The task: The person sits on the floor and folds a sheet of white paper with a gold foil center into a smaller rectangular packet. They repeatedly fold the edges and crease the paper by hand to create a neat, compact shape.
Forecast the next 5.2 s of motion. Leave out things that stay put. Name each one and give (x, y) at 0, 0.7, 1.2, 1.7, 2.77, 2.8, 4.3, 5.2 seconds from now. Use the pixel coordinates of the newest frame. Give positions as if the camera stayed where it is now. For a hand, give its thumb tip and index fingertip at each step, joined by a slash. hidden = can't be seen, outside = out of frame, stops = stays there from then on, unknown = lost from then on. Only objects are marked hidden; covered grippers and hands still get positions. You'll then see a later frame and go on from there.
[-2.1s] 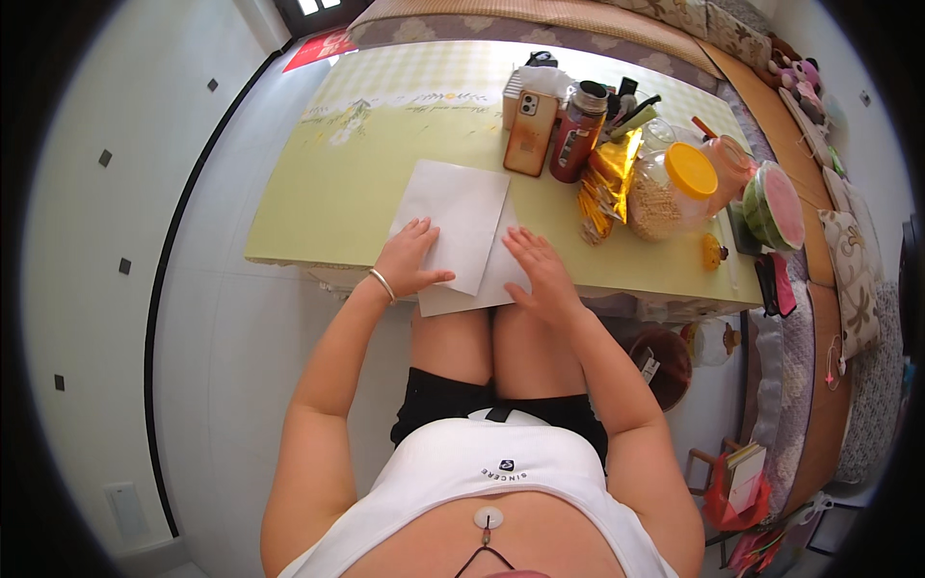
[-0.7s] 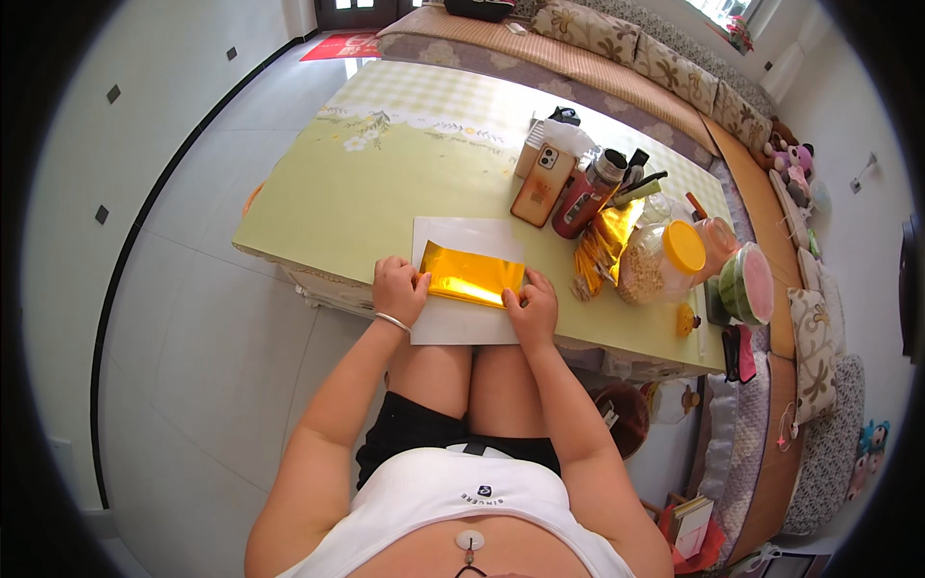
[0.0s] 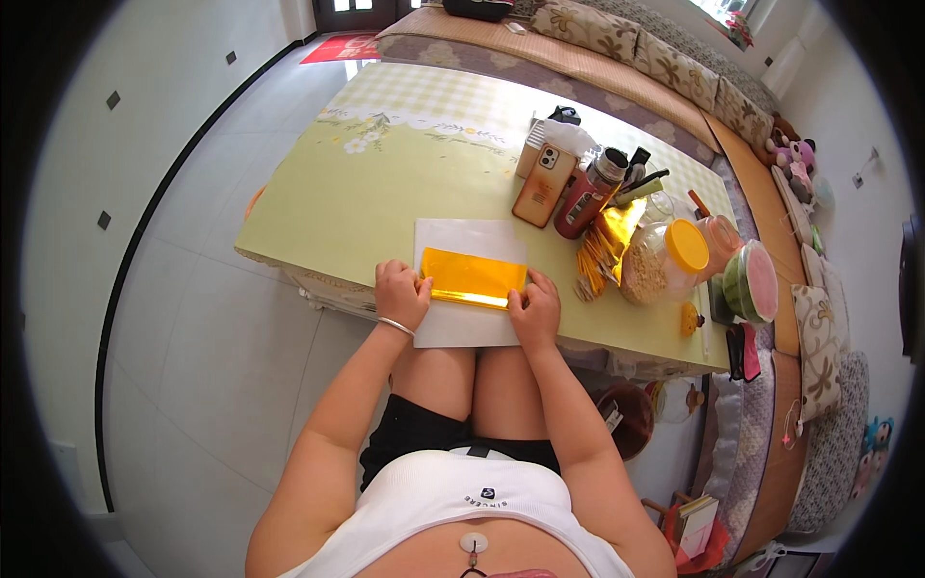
gold foil sheet with white backing: (473, 277) (468, 280) (466, 280) (463, 267) (477, 271) (477, 272) (475, 299) (478, 292)
left hand: (426, 282)/(414, 288) (455, 331)/(448, 277) (427, 271)/(427, 246) (424, 257)/(424, 248) (432, 249)/(430, 250) (431, 249)/(429, 251) (431, 289)/(422, 292) (434, 287)/(423, 285)
right hand: (514, 292)/(525, 302) (465, 329)/(483, 284) (499, 286)/(514, 264) (508, 267)/(505, 261) (524, 268)/(523, 273) (524, 269)/(523, 274) (523, 290)/(523, 297) (526, 294)/(531, 299)

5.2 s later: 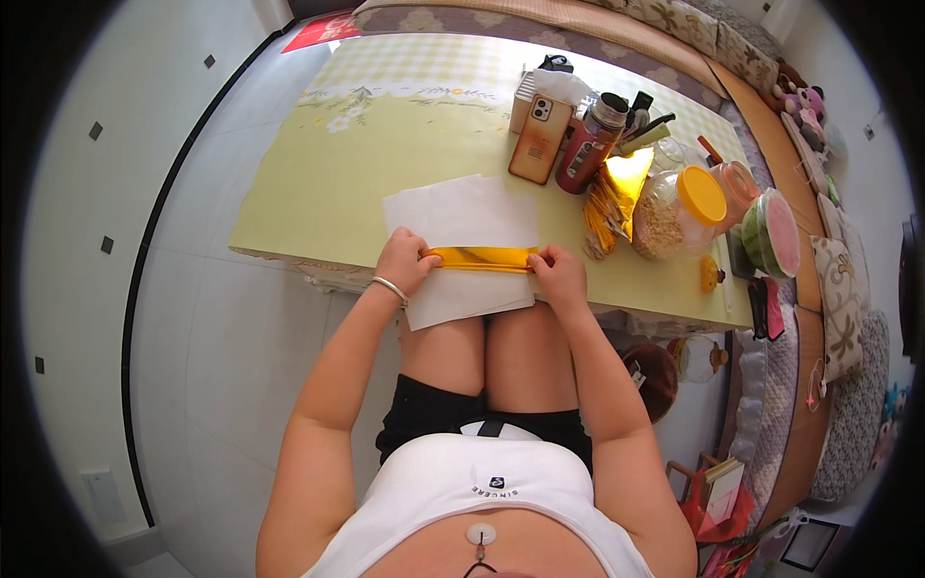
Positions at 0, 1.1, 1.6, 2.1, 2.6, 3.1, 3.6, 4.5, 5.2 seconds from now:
gold foil sheet with white backing: (481, 259) (483, 266) (478, 265) (488, 268) (492, 274) (470, 248) (466, 232) (462, 249) (467, 242)
white paper sheet: (452, 230) (464, 240) (458, 233) (458, 233) (458, 233) (458, 233) (464, 221) (447, 196) (447, 196)
white paper sheet: (509, 224) (510, 248) (514, 236) (514, 236) (526, 243) (513, 277) (473, 305) (477, 297) (477, 297)
left hand: (435, 258)/(423, 257) (436, 261)/(419, 260) (438, 257)/(426, 231) (459, 307)/(451, 250) (477, 284)/(475, 266) (458, 250)/(477, 245) (442, 300)/(450, 285) (410, 274)/(417, 270) (425, 242)/(419, 248)
right hand: (532, 256)/(539, 261) (532, 272)/(540, 273) (482, 301)/(485, 262) (530, 296)/(530, 264) (539, 292)/(533, 275) (539, 286)/(525, 262) (484, 293)/(487, 288) (504, 281)/(508, 278) (508, 242)/(513, 241)

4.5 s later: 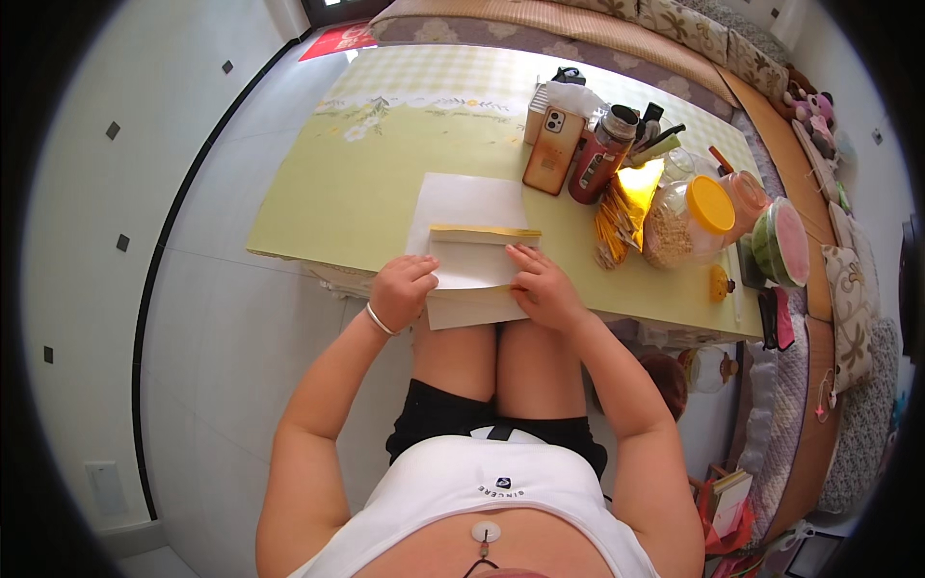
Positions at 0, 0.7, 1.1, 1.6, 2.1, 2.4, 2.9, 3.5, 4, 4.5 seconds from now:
gold foil sheet with white backing: (476, 259) (481, 251) (479, 242) (480, 244) (478, 248) (477, 256) (473, 238) (477, 235) stops
left hand: (425, 282)/(432, 278) (439, 251)/(434, 257) (440, 241)/(428, 247) (435, 257)/(427, 257) (428, 268)/(433, 260) (433, 277)/(434, 273) (426, 242)/(418, 254) (475, 263)/(472, 234) (489, 281)/(481, 237) (491, 289)/(484, 236)
right hand: (516, 290)/(520, 287) (520, 252)/(526, 251) (516, 242)/(528, 244) (517, 241)/(530, 243) (536, 269)/(532, 263) (526, 272)/(526, 270) (520, 228)/(530, 237) (521, 227)/(530, 233) (521, 225)/(530, 230) (485, 267)/(488, 234)

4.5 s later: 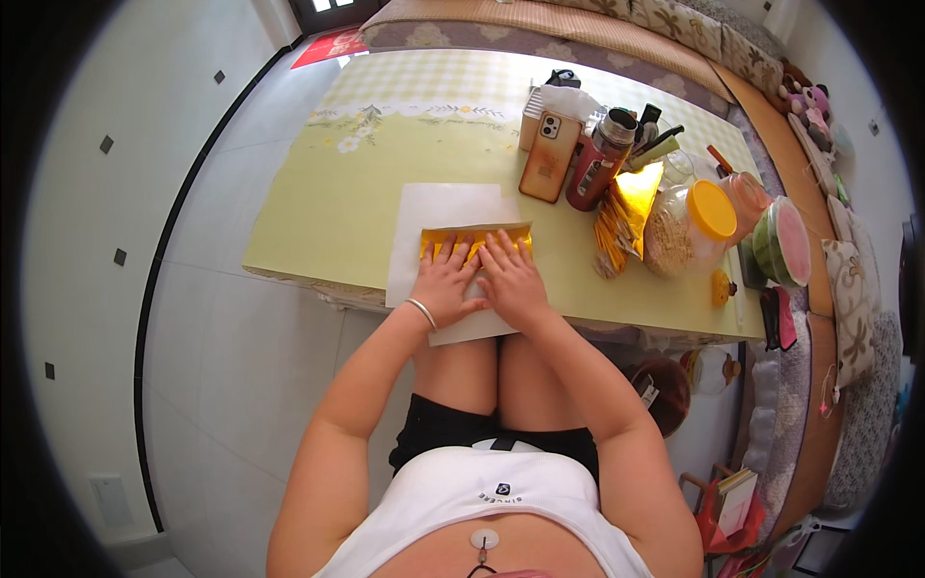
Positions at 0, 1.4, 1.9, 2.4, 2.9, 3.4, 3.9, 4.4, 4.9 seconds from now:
gold foil sheet with white backing: (476, 243) (481, 242) (466, 259) (461, 257) (465, 255) (463, 263) (463, 273) (470, 269) (471, 267)
left hand: (489, 302)/(480, 248) (473, 271)/(464, 259) (478, 276)/(473, 277) (483, 275)/(475, 281) (480, 268)/(471, 279) (426, 292)/(435, 278) (438, 302)/(443, 296) (430, 289)/(425, 289) (439, 277)/(428, 282)
right hand: (482, 280)/(485, 246) (507, 254)/(505, 248) (493, 274)/(497, 273) (508, 250)/(511, 239) (485, 303)/(488, 257) (486, 319)/(469, 285) (496, 308)/(486, 289) (467, 297)/(479, 294) (470, 291)/(477, 287)

